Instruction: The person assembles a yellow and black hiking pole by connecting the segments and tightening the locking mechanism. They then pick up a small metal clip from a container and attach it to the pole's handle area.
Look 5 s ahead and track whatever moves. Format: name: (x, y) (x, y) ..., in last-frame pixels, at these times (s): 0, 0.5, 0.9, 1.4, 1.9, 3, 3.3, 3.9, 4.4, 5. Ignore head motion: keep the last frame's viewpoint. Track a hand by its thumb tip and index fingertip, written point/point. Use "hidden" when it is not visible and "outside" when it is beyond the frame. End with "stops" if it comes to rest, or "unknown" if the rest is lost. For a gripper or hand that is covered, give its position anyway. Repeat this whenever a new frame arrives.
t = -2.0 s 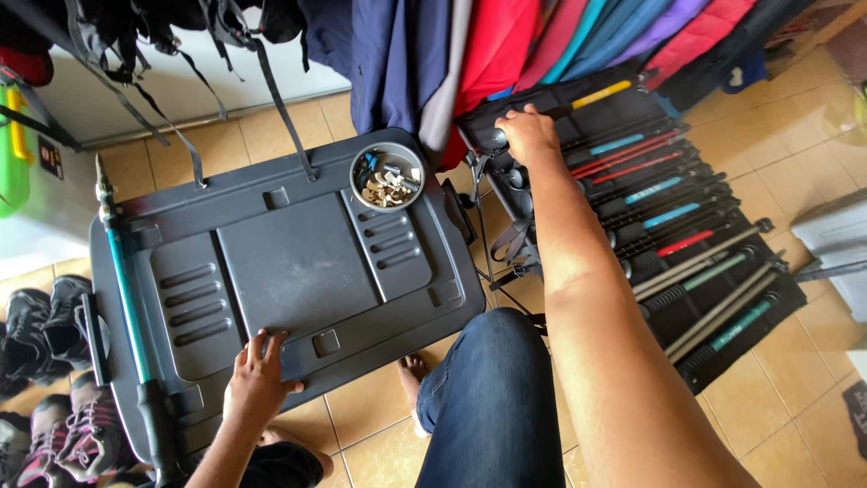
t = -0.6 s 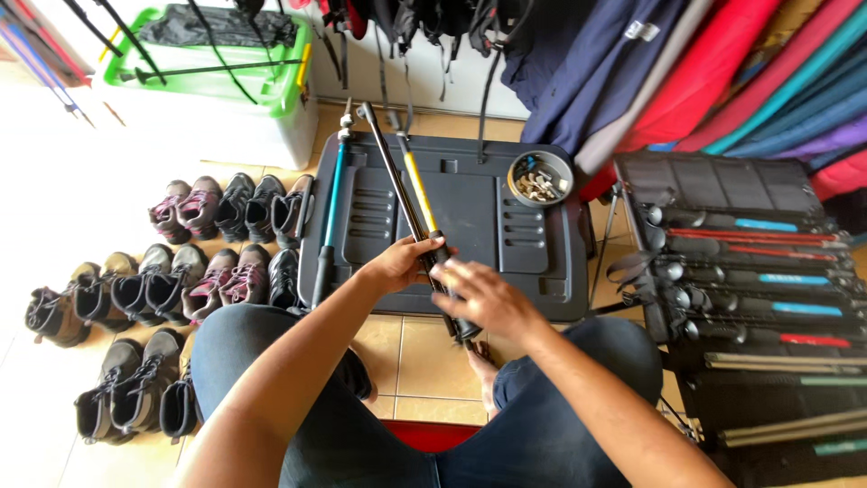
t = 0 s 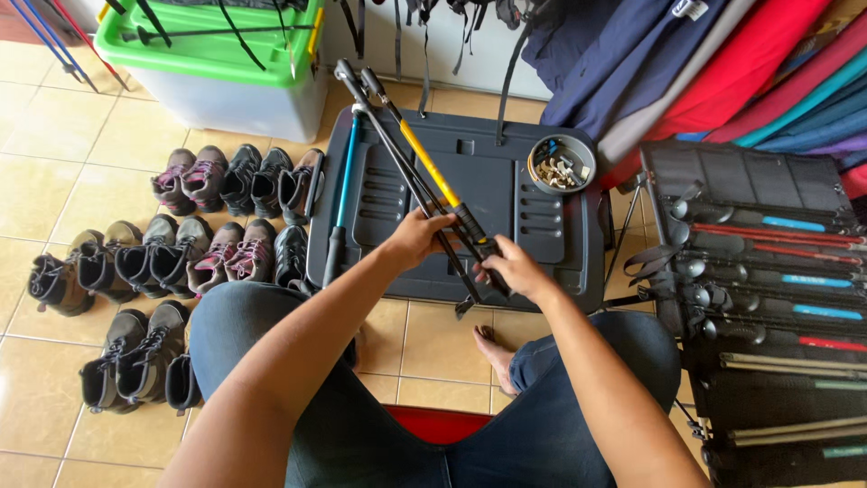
yellow pole section with black grip: (454, 202) (465, 200) (549, 162) (523, 172) (507, 182) (460, 194) (412, 199) (432, 180) (404, 208) (392, 205)
black middle pole segment with lock: (406, 174) (431, 168) (464, 153) (489, 201) (480, 213) (493, 205) (493, 205) (493, 205) (489, 213) (557, 225)
thin black lower pole segment: (423, 203) (433, 200) (449, 196) (457, 214) (452, 218) (493, 225) stops
left hand: (456, 215)/(451, 203) (453, 201)/(452, 202) (462, 184)/(458, 185) (452, 220)/(459, 205) (449, 221)/(458, 212) (449, 203)/(444, 199) (425, 196)/(427, 196) (444, 185)/(447, 153) (414, 214)/(425, 200) (395, 212)/(407, 200)
right hand: (481, 263)/(478, 257) (472, 257)/(475, 258) (518, 221)/(521, 228) (509, 234)/(517, 234) (501, 242)/(512, 246) (459, 259)/(468, 248) (450, 269)/(445, 260) (488, 223)/(488, 213) (491, 218)/(485, 209) (540, 229)/(524, 217)

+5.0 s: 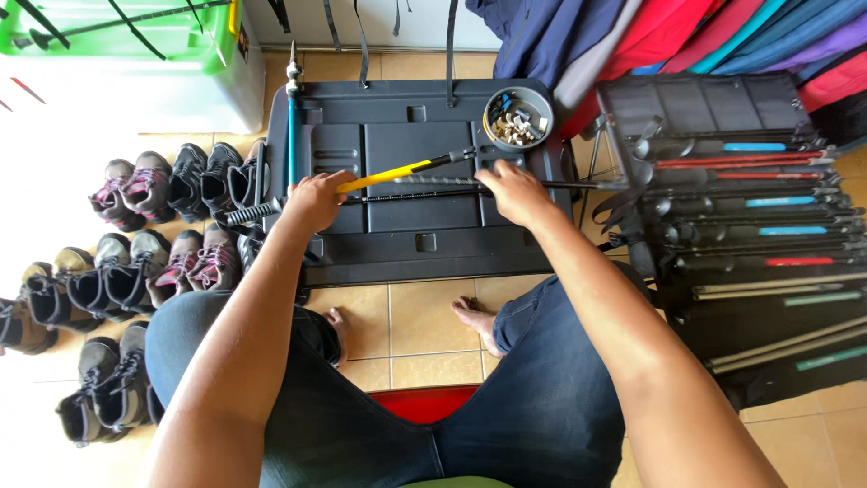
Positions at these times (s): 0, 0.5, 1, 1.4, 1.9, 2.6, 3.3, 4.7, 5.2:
yellow pole section with black grip: (341, 188) (319, 217) (322, 209) (300, 215) (273, 204) (289, 215) (293, 224) (299, 221) (314, 225)
black middle pole segment with lock: (512, 183) (499, 218) (501, 228) (507, 213) (526, 199) (525, 203) (526, 201) (512, 213) (497, 215)
left hand: (346, 196)/(357, 181) (329, 220)/(346, 209) (384, 223)/(397, 208) (361, 203)/(377, 189) (342, 204)/(356, 193) (350, 209)/(361, 196) (368, 212)/(365, 203) (397, 223)/(393, 212) (410, 226)/(405, 211)
right hand: (497, 189)/(480, 179) (509, 222)/(497, 215) (469, 240)/(459, 225) (490, 217)/(480, 208) (513, 204)/(498, 194) (508, 208)/(492, 200) (507, 207)/(490, 199) (465, 221)/(459, 208) (451, 222)/(450, 216)

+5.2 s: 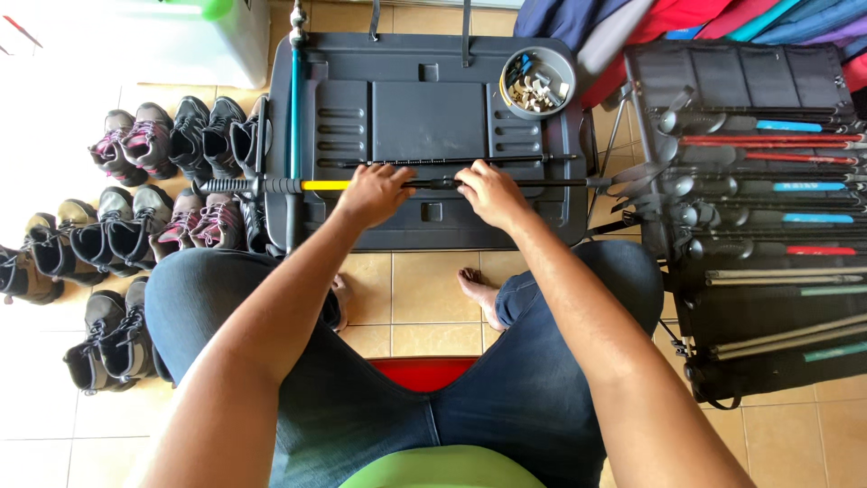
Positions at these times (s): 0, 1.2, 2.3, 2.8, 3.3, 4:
black middle pole segment with lock: (508, 183) (474, 187) (444, 183) (433, 177) (426, 178) (412, 175)
right hand: (459, 188)/(459, 182) (463, 197)/(461, 183) (462, 194)/(461, 188) (477, 181)/(479, 161) (466, 190)/(460, 171) (470, 182)/(463, 175)

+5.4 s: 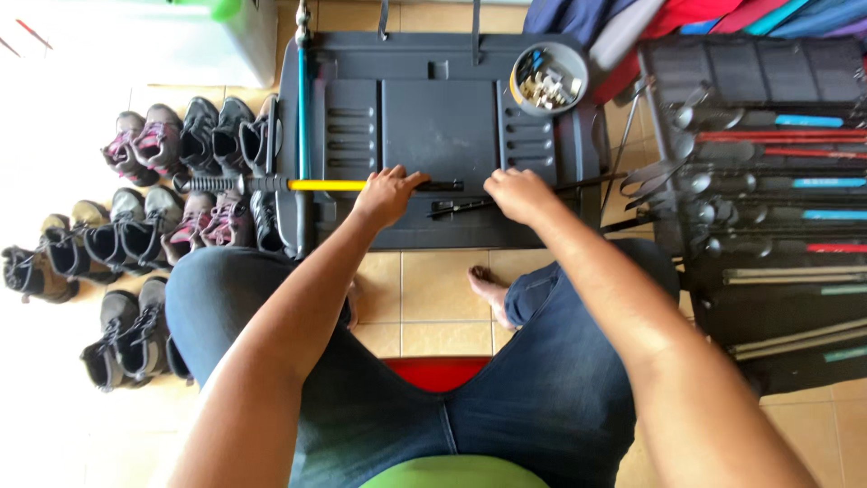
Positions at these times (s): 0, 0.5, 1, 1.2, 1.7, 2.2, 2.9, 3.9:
thin black lower pole segment: (531, 191) (535, 183) (550, 175) (549, 178) (551, 183) (552, 186) (550, 183) (543, 175)
right hand: (494, 193)/(493, 190) (510, 190)/(507, 187) (535, 181)/(529, 177) (533, 182)/(526, 181) (529, 184)/(526, 184) (525, 187)/(524, 185) (526, 184)/(524, 180) (520, 182)/(516, 183)

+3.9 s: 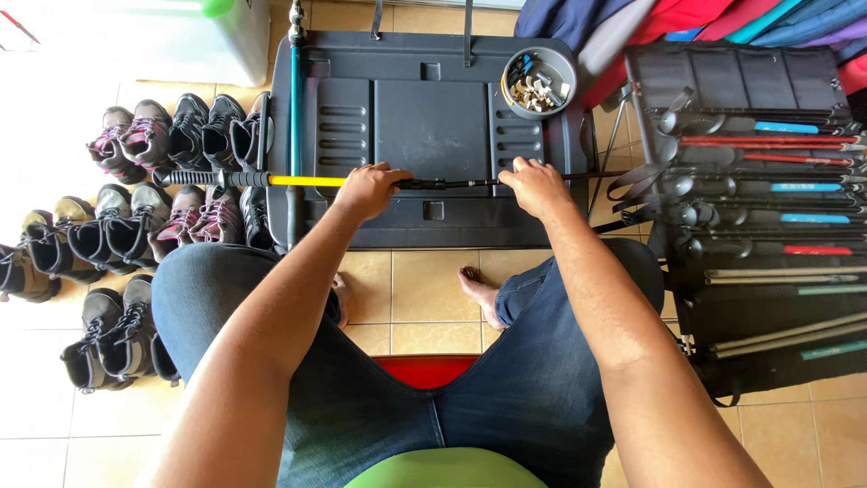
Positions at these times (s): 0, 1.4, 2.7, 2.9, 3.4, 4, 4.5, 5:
thin black lower pole segment: (534, 178) (515, 183) (471, 181) (467, 180) (450, 180) (436, 186) (446, 185) hidden
right hand: (511, 184)/(507, 185) (491, 191)/(493, 185) (467, 194)/(467, 182) (494, 189)/(492, 182) (470, 187)/(469, 180) (454, 193)/(451, 183) (461, 192)/(455, 180) (512, 150)/(506, 147)

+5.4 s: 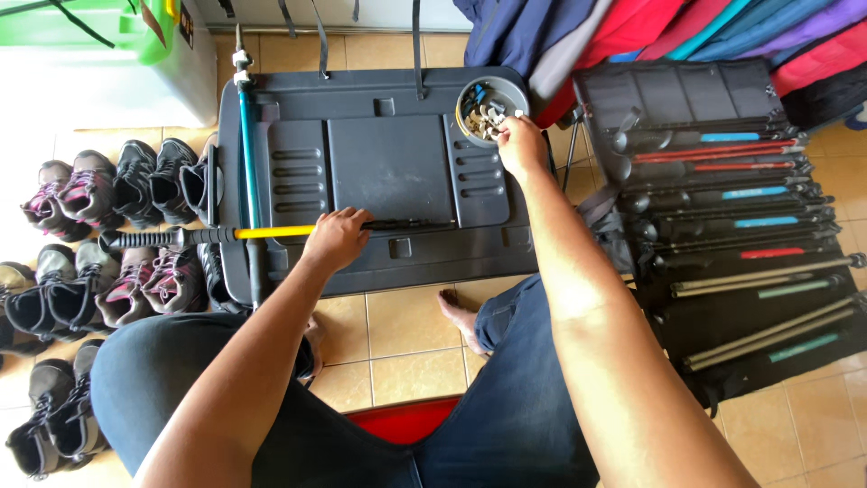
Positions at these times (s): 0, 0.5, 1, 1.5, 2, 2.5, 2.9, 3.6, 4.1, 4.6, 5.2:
small metal clip: hidden (489, 117) (494, 117) (416, 213) (393, 225) (394, 227) (392, 229) (391, 228) (391, 227) (394, 226) (393, 236)
right hand: (505, 133)/(499, 130) (493, 137)/(483, 138) (499, 122)/(494, 118) (419, 207)/(418, 207) (398, 238)/(396, 234) (400, 237)/(398, 238) (397, 239)/(397, 239) (394, 236)/(394, 233) (396, 235)/(395, 234) (399, 237)/(405, 242) (396, 236)/(402, 234)

